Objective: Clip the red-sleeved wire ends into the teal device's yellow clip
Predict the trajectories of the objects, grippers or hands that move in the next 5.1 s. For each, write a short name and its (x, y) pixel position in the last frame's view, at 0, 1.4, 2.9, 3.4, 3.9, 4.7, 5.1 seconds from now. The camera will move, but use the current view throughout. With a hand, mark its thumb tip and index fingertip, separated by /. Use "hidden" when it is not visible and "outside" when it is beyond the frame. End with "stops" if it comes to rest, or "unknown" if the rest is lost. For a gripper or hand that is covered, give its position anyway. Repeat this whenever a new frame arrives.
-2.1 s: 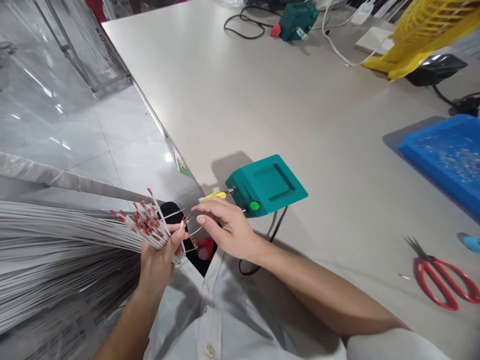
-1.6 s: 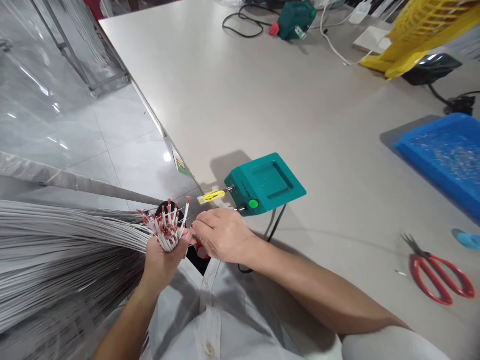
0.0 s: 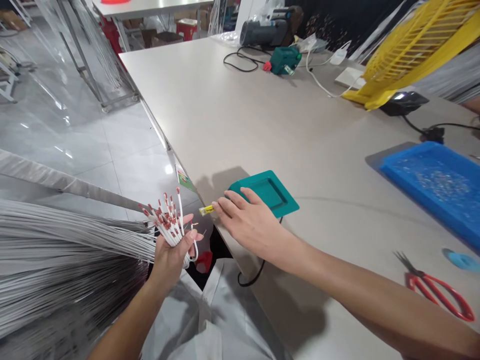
bundle of white wires with red-sleeved ends: (171, 232) (181, 218) (168, 244) (169, 241) (173, 246) (171, 243) (179, 246)
left hand: (193, 231)/(190, 216) (202, 217)/(197, 204) (189, 244)/(192, 240) (192, 238)/(196, 245) (192, 238)/(195, 237) (191, 237)/(194, 241) (196, 245)/(196, 244)
right hand: (226, 211)/(215, 205) (220, 209)/(214, 199) (216, 222)/(212, 231) (196, 232)/(197, 243) (191, 240)/(194, 255) (199, 231)/(197, 239) (198, 244)/(192, 243)

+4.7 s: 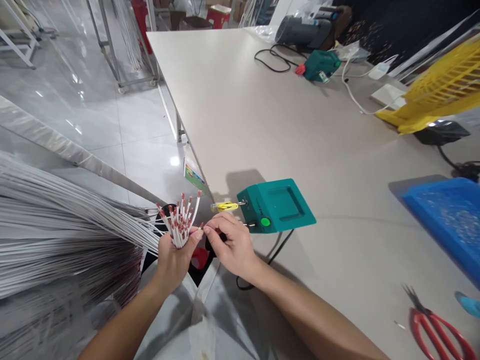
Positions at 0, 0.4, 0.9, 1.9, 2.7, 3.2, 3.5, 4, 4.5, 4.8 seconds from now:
bundle of white wires with red-sleeved ends: (179, 234) (186, 239) (176, 233) hidden (180, 243) (174, 234) (182, 236) (187, 216) (192, 206) (194, 205)
right hand: (210, 228)/(206, 235) (207, 240)/(201, 238) (201, 241)/(199, 240) (214, 230)/(207, 225) (208, 239)/(206, 247) (208, 229)/(201, 229) (208, 239)/(210, 240) (240, 203)/(238, 207) (237, 201)/(238, 210) (234, 204)/(236, 205)

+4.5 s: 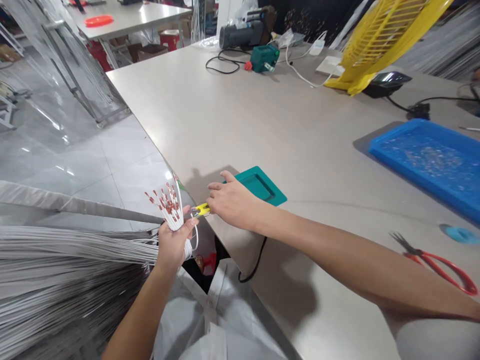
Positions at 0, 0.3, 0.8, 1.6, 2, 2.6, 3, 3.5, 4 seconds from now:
bundle of white wires with red-sleeved ends: (175, 220) (177, 218) (170, 226) (164, 248) (172, 250) (152, 249) (159, 249) (169, 249) (166, 252)
left hand: (196, 219)/(189, 208) (198, 220)/(191, 208) (191, 225)/(184, 214) (188, 252)/(187, 253) (193, 250)/(193, 254) (172, 239)/(175, 238) (181, 238)/(185, 239) (189, 243)/(191, 247) (186, 246)/(187, 251)
right hand: (215, 204)/(218, 211) (213, 207)/(215, 207) (208, 220)/(204, 197) (188, 237)/(190, 244) (187, 236)/(185, 236) (188, 242)/(187, 251) (192, 237)/(186, 240) (190, 235)/(191, 242) (194, 239)/(186, 236)

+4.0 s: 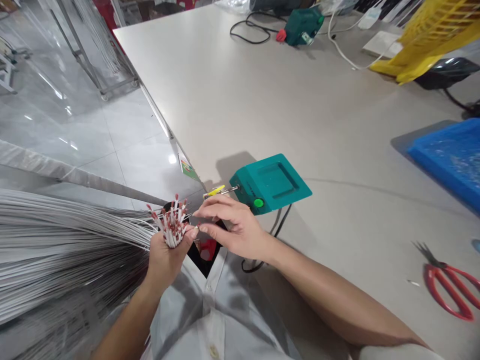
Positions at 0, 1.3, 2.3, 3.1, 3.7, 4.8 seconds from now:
bundle of white wires with red-sleeved ends: (173, 234) (162, 230) (168, 247) (177, 231) (183, 207) (166, 220)
left hand: (194, 231)/(194, 236) (188, 227)/(193, 234) (197, 246)/(201, 245) (199, 230)/(198, 226) (205, 206)/(197, 191) (189, 216)/(193, 218)
right hand: (205, 225)/(197, 220) (206, 229)/(203, 233) (203, 239)/(205, 243) (217, 214)/(214, 209) (229, 190)/(229, 196) (209, 211)/(203, 197)

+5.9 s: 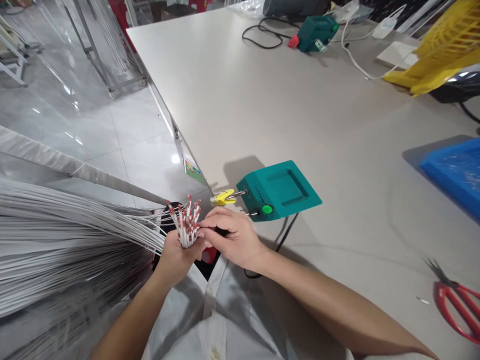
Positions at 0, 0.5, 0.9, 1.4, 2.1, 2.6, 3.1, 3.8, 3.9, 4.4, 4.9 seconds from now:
bundle of white wires with red-sleeved ends: (187, 235) (174, 229) (174, 232) (190, 237) (184, 237) (171, 231) (174, 235) (180, 234) (183, 235) (184, 225) (190, 210)
left hand: (210, 237)/(204, 251) (197, 222)/(199, 218) (201, 224)/(200, 224) (207, 238)/(205, 246) (206, 238)/(204, 241) (197, 230)/(195, 234) unknown
right hand: (201, 230)/(198, 231) (208, 226)/(204, 228) (208, 222)/(204, 222) (212, 236)/(212, 239) (209, 236)/(204, 237) (198, 226)/(197, 228) (206, 225)/(200, 227) (210, 227)/(206, 228) (210, 227)/(206, 232) (230, 209)/(224, 198) (240, 192)/(237, 201)

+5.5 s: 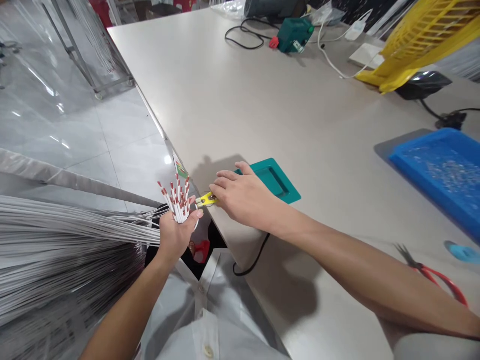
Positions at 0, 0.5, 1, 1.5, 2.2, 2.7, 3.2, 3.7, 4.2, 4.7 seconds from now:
bundle of white wires with red-sleeved ends: (181, 211) (172, 217) (159, 235) (161, 238) (149, 230) (160, 236) (168, 242) (157, 234) (170, 240) (157, 238)
left hand: (202, 211)/(195, 198) (193, 214)/(187, 202) (186, 231)/(189, 237) (187, 236)/(187, 234) (173, 224)/(178, 225) (180, 226)/(183, 226) (190, 240)/(189, 248) (181, 230)/(182, 238) (191, 240)/(191, 242) (184, 235)/(184, 237)
right hand: (219, 197)/(214, 191) (206, 215)/(205, 184) (186, 227)/(184, 229) (186, 232)/(182, 233) (189, 223)/(192, 230) (195, 226)/(184, 226) (195, 235)/(192, 241) (198, 224)/(190, 224) (195, 234)/(191, 239) (185, 230)/(185, 232)

